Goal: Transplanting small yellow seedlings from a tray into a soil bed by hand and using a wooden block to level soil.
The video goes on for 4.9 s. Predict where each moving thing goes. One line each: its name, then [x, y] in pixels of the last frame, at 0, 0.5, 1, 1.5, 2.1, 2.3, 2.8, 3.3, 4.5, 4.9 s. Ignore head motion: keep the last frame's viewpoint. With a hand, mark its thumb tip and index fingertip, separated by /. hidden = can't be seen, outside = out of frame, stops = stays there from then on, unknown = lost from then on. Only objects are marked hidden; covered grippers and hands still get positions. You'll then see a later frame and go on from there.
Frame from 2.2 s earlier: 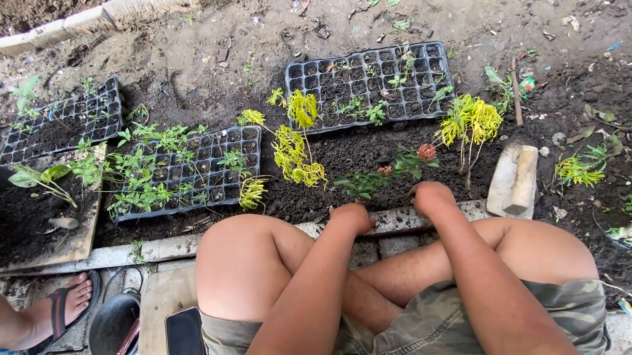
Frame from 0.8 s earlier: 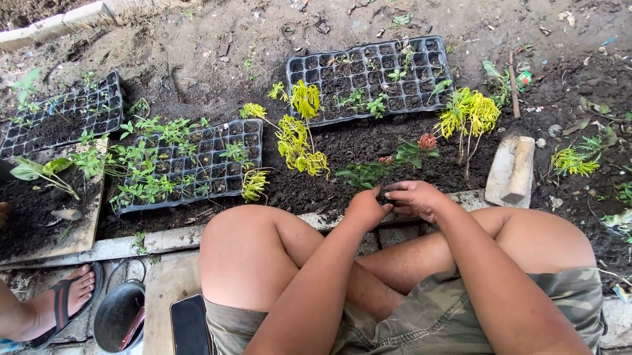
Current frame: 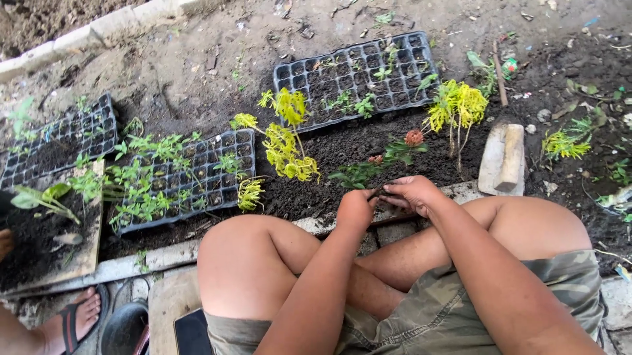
left hand: [374, 200]/[373, 193] [347, 199]/[345, 197] [341, 196]/[341, 196] [342, 202]/[336, 192] [350, 203]/[346, 202] [353, 201]/[349, 203] [352, 204]/[345, 203] [352, 219]/[349, 210] [370, 217]/[355, 204] [371, 220]/[351, 201]
right hand: [385, 189]/[386, 186] [392, 187]/[393, 186] [393, 186]/[394, 185] [390, 186]/[392, 184] [391, 178]/[394, 177] [389, 181]/[393, 181] [388, 172]/[393, 174] [385, 177]/[390, 183] [383, 196]/[389, 193] [381, 202]/[384, 193]

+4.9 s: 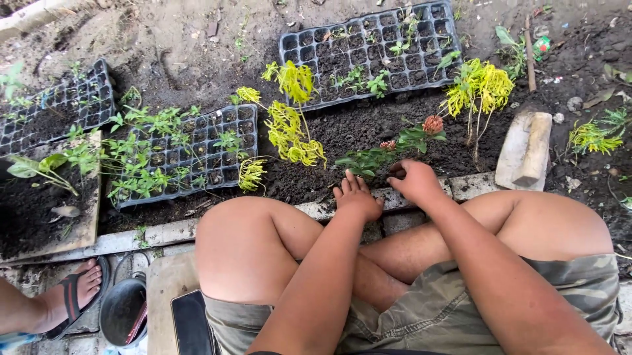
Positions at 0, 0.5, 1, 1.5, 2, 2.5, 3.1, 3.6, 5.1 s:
right hand: [391, 180]/[394, 171] [387, 183]/[389, 175] [383, 189]/[382, 177] [387, 181]/[386, 176] [384, 187]/[387, 180] [398, 178]/[401, 175] [395, 176]/[400, 171] [394, 181]/[395, 179] [394, 169]/[402, 166]

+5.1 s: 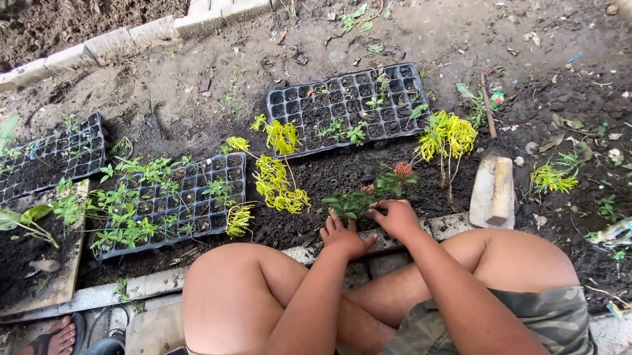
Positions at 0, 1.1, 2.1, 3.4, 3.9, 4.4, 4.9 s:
green plant with red flowers: [372, 193] [382, 166] [362, 163] [369, 164] [353, 153] [366, 156] [327, 159]
yellow-leaved seedling: [278, 173] [278, 173] [278, 173] [263, 155] [243, 174] [268, 165] [298, 128]
left hand: [372, 234]/[349, 219] [360, 216]/[351, 197] [348, 209]/[338, 201] [308, 180]/[300, 181] [311, 183]/[309, 174] [318, 208]/[319, 200] [337, 186]/[339, 176]
right hand: [375, 210]/[383, 207] [385, 184]/[378, 192] [368, 197]/[375, 183] [382, 201]/[376, 194] [385, 198]/[381, 193] [400, 199]/[418, 182] [358, 206]/[354, 191]

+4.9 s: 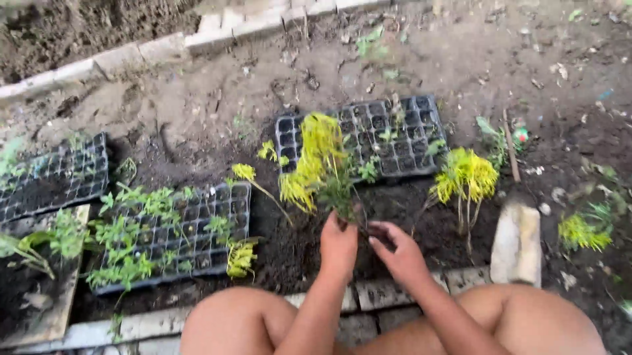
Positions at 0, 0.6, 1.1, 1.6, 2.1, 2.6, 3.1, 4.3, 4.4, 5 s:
green plant with red flowers: [343, 192] [339, 199] [404, 165] [361, 195] [344, 200] [355, 169] [434, 173] [442, 169] stops
yellow-leaved seedling: [316, 163] [319, 163] [360, 151] [364, 161] [361, 163] [389, 121] [487, 164] [500, 166] stops
wooden float with block handle: [517, 245] [517, 245] [517, 245] [517, 245] [517, 245] [517, 245] [517, 245] [545, 239] [493, 247] [392, 268]
left hand: [353, 222]/[355, 210] [363, 209]/[347, 203] [375, 215]/[373, 207] [369, 223]/[343, 220] [373, 224]/[355, 229] [337, 216]/[341, 217] [344, 219]/[343, 218] [326, 206]/[312, 190] [329, 199]/[317, 185] [316, 184]/[317, 184]
right hand: [375, 245]/[371, 227] [364, 241]/[365, 222] [390, 203]/[391, 198] [364, 230]/[370, 230] [372, 236]/[375, 234] [382, 220]/[382, 210] [427, 215]/[463, 200] [547, 231]/[564, 205] [484, 233]/[495, 207] [375, 254]/[386, 252]

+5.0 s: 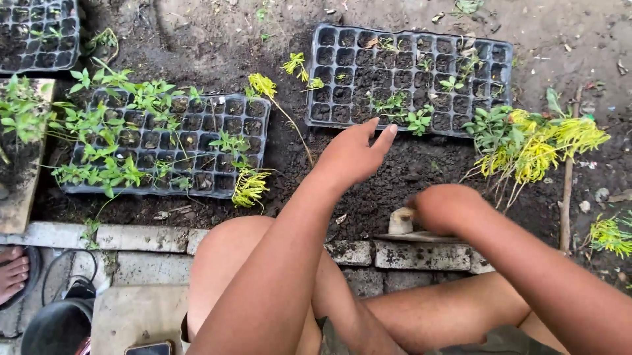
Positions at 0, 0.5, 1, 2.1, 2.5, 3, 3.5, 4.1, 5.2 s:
wooden float with block handle: [420, 230] [416, 252] [425, 248] [398, 246] [422, 262] [466, 278] [510, 306] [445, 241] [466, 282]
left hand: [388, 127]/[373, 122] [392, 137]/[377, 129] [391, 137]/[377, 130] [396, 144]/[381, 134] [406, 162]/[385, 145] [407, 221]/[413, 209] [400, 207]/[393, 174] [399, 192]/[386, 172] [403, 199]/[389, 174]
right hand: [415, 216]/[422, 214] [419, 239]/[416, 218] [418, 227]/[416, 213] [399, 229]/[395, 211] [430, 251]/[432, 224] [473, 271]/[474, 230] [508, 281]/[502, 252] [445, 227]/[454, 227] [468, 260]/[469, 232]

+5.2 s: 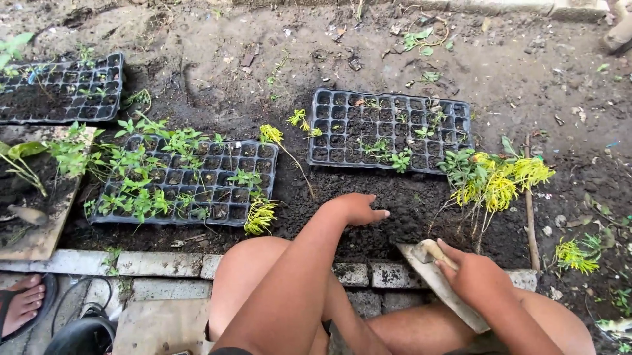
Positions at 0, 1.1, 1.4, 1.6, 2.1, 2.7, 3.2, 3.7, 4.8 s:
wooden float with block handle: [441, 281] [427, 258] [422, 197] [420, 202] [418, 208] [395, 201] [454, 241] [428, 255] [434, 204]
left hand: [384, 215]/[372, 198] [377, 172]/[367, 168] [360, 149]/[352, 150] [358, 147]/[351, 148] [356, 143]/[351, 146] [355, 139]/[353, 142] [363, 151]/[356, 153] [366, 154]/[361, 156] [367, 160]/[361, 159]
right hand: [442, 265]/[441, 243] [424, 261]/[441, 250] [410, 215]/[407, 197] [399, 202]/[398, 201] [408, 225]/[399, 213] [383, 210]/[380, 213] [439, 242]/[451, 241] [406, 226]/[417, 229] [418, 225]/[422, 214]

